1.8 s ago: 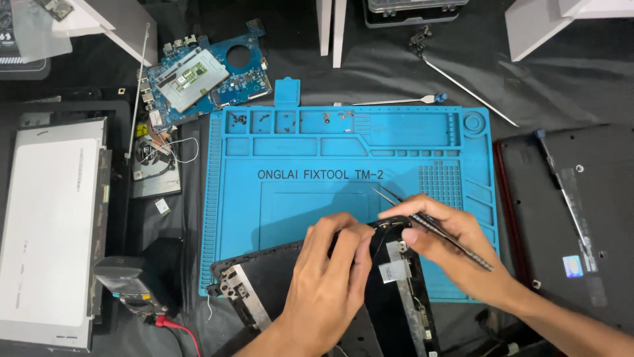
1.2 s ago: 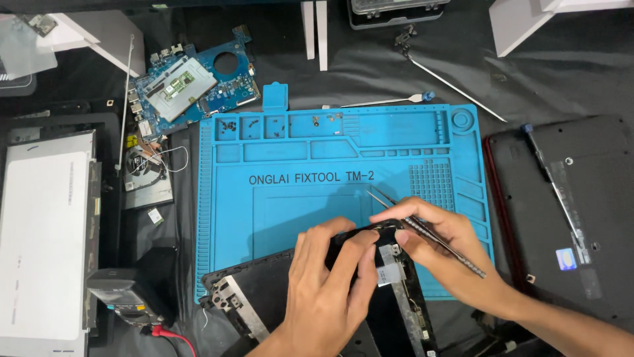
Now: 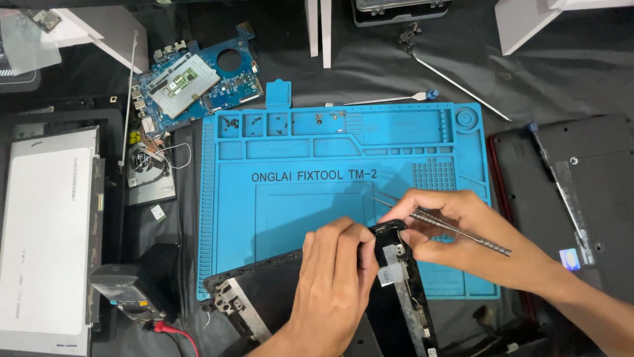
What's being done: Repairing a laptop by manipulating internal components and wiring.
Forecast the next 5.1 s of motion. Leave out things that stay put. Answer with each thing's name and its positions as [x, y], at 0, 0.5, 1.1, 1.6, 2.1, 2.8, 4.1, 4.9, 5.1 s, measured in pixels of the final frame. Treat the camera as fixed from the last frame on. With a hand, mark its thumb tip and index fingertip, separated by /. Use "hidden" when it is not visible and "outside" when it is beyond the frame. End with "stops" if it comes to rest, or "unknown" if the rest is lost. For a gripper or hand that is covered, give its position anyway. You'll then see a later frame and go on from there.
black laptop screen back cover: [347, 335] [346, 335] [346, 334] [346, 336] [345, 335] [345, 335] [336, 300] stops
metal tweezers: [444, 225] [439, 226] [439, 229] [437, 232] [430, 228] [430, 227] [416, 186] [422, 200] [470, 207]
left hand: [368, 245]/[365, 228] [366, 246]/[364, 230] [374, 248]/[370, 237] [372, 242]/[367, 232] [377, 245]/[370, 239] [377, 258]/[370, 247] [357, 225]/[343, 199] [355, 230]/[349, 206] [354, 226]/[346, 206]
right hand: [410, 246]/[388, 233] [405, 242]/[381, 228] [400, 240]/[393, 230] [397, 243]/[394, 237] [391, 239]/[394, 234] [389, 242]/[394, 232] [380, 201]/[379, 196] [381, 223]/[385, 206] [432, 172]/[414, 161]

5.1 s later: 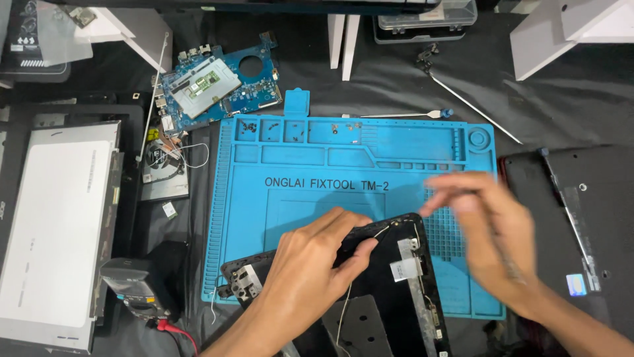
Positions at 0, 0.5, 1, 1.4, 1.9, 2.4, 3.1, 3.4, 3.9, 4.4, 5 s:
black laptop screen back cover: [349, 317] [347, 318] [350, 319] [350, 318] [350, 317] [348, 317] [351, 314] [350, 306] [352, 297] stops
metal tweezers: [490, 235] [465, 284] [451, 288] [448, 286] [447, 286] [464, 238] [434, 231] [420, 209] [412, 202] [406, 186] [412, 196]
grey display cable: [341, 322] [340, 321] [341, 322] [341, 321] [341, 320] [337, 322] [338, 335] [344, 319] [350, 308] stops
left hand: [373, 246]/[365, 225] [369, 245]/[363, 223] [370, 245]/[364, 223] [370, 245]/[364, 223] [367, 241]/[353, 225] [359, 242]/[354, 224] [356, 259]/[340, 239] [354, 233]/[343, 227] [349, 233]/[347, 222] [339, 239]/[348, 219] [348, 224]/[344, 216]
right hand: [452, 197]/[435, 186] [416, 260]/[428, 244] [402, 266]/[416, 252] [399, 263]/[413, 249] [399, 256]/[411, 245] [441, 236]/[433, 225] [389, 234]/[393, 217] [384, 219]/[387, 200] [386, 211]/[387, 188] [392, 199]/[385, 198] [384, 208]/[387, 199]

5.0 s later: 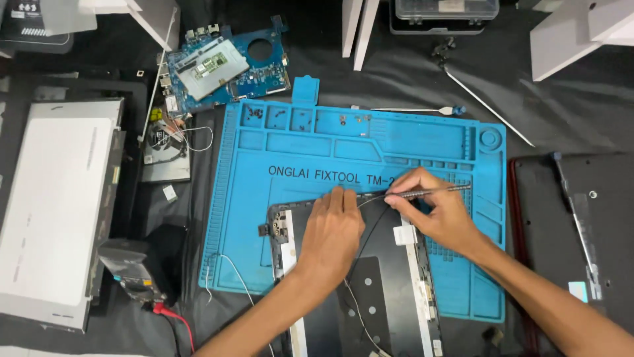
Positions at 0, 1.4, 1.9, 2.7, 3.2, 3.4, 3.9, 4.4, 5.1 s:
black laptop screen back cover: [354, 290] [358, 303] [360, 298] [360, 294] [360, 295] [357, 298] [358, 298] [361, 301] [364, 296]
metal tweezers: [421, 192] [418, 191] [415, 189] [422, 190] [424, 192] [414, 205] [342, 241] [377, 221] [456, 183]
grey display cable: [354, 298] [373, 266] [360, 230] [256, 177] [280, 168] [260, 153] stops
thin black antenna wire: [364, 243] [364, 243] [395, 287] [328, 230] [324, 240] [324, 240] [314, 241] [303, 216] [345, 258]
left hand: [354, 217]/[350, 209] [351, 244]/[359, 238] [314, 192]/[323, 197] [250, 162]/[234, 149] [264, 176]/[259, 157] [270, 208]/[271, 196] [293, 275]/[294, 266] [245, 228]/[240, 222] [299, 232]/[307, 203]
right hand: [392, 203]/[395, 194] [392, 202]/[397, 196] [393, 200]/[396, 194] [395, 201]/[400, 195] [394, 202]/[400, 194] [397, 206]/[388, 198] [335, 251]/[327, 240] [351, 224]/[361, 220] [435, 169]/[433, 153]

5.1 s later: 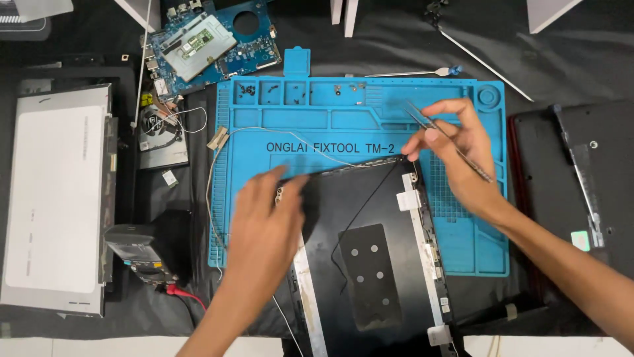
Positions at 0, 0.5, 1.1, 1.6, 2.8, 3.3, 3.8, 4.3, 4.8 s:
metal tweezers: [451, 146] [401, 153] [389, 121] [388, 122] [385, 182] [395, 129] [380, 138] [379, 138] [392, 185]
left hand: [294, 208]/[300, 178] [340, 179]/[351, 165] [331, 186]/[358, 171] [324, 197]/[350, 175] [308, 183]/[328, 168] [310, 186]/[331, 171] [325, 186]/[333, 171] [315, 184]/[336, 169] [314, 187]/[339, 173]
right hand: [429, 133]/[426, 116] [394, 164]/[387, 157] [377, 147]/[377, 138] [375, 146]/[377, 136] [382, 193]/[358, 168] [391, 147]/[382, 137] [374, 151]/[372, 137] [374, 152]/[371, 141] [401, 182]/[375, 172]

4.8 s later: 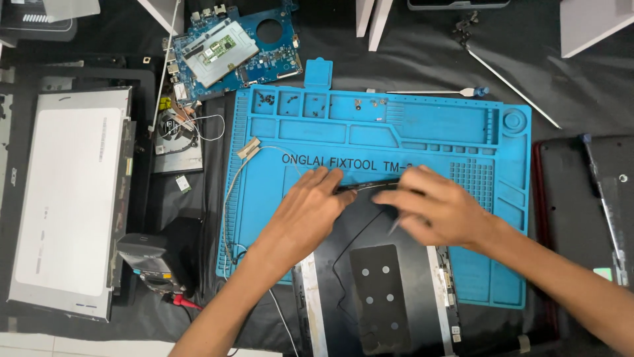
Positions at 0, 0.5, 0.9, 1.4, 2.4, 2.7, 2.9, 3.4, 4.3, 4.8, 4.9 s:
black laptop screen back cover: [372, 283] [372, 284] [371, 284] [371, 286] [398, 305] [396, 294] [396, 293] [404, 296] [406, 293] [407, 297] [408, 298]
metal tweezers: [406, 208] [396, 215] [395, 214] [415, 180] [421, 202] [409, 178] [412, 183] [427, 181] [438, 179] [430, 181] [428, 182]
grey display cable: [270, 147] [268, 145] [265, 148] [265, 149] [302, 173] [301, 176] [300, 174] [279, 172] [260, 200] [266, 206] [267, 207]
left hand: [327, 205]/[353, 193] [336, 204]/[344, 195] [339, 205]/[330, 188] [335, 199]/[330, 188] [374, 229]/[375, 216] [369, 209]/[372, 204] [372, 202]/[368, 197] [360, 200]/[358, 192] [341, 206]/[336, 199] [342, 204]/[336, 203] [344, 207]/[338, 204]
right hand: [415, 206]/[390, 194] [386, 216]/[362, 192] [386, 218]/[360, 191] [395, 194]/[395, 174] [406, 225]/[410, 204] [393, 208]/[405, 187] [399, 201]/[422, 182] [405, 204]/[431, 185] [412, 198]/[444, 188] [400, 203]/[437, 186] [393, 203]/[434, 188]

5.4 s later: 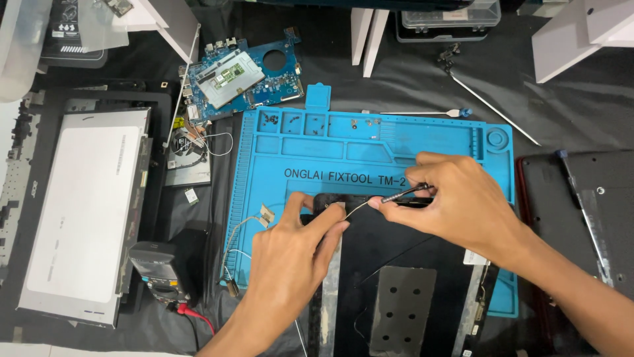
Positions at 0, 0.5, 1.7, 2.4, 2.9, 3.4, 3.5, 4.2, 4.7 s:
black laptop screen back cover: [400, 299] [399, 301] [412, 304] [408, 305] stops
metal tweezers: [410, 191] [408, 198] [401, 211] [459, 162] [432, 209] [430, 226] [430, 236] stops
grey display cable: [270, 208] [270, 209] [280, 236] [274, 234] [274, 234] [273, 234] [274, 234] [267, 240] [276, 246]
left hand: [343, 224]/[342, 215] [340, 211]/[334, 205] [353, 236]/[344, 219] [350, 227]/[345, 221] [350, 230]/[348, 222] [349, 230]/[347, 223] [348, 229]/[346, 220] [342, 236]/[344, 219] [363, 247]/[351, 233]
right hand: [376, 209]/[428, 203] [377, 212]/[415, 188] [389, 230]/[396, 216] [446, 176]/[451, 164] [417, 217]/[426, 202] [411, 228]/[409, 218] [408, 234]/[409, 227] stops

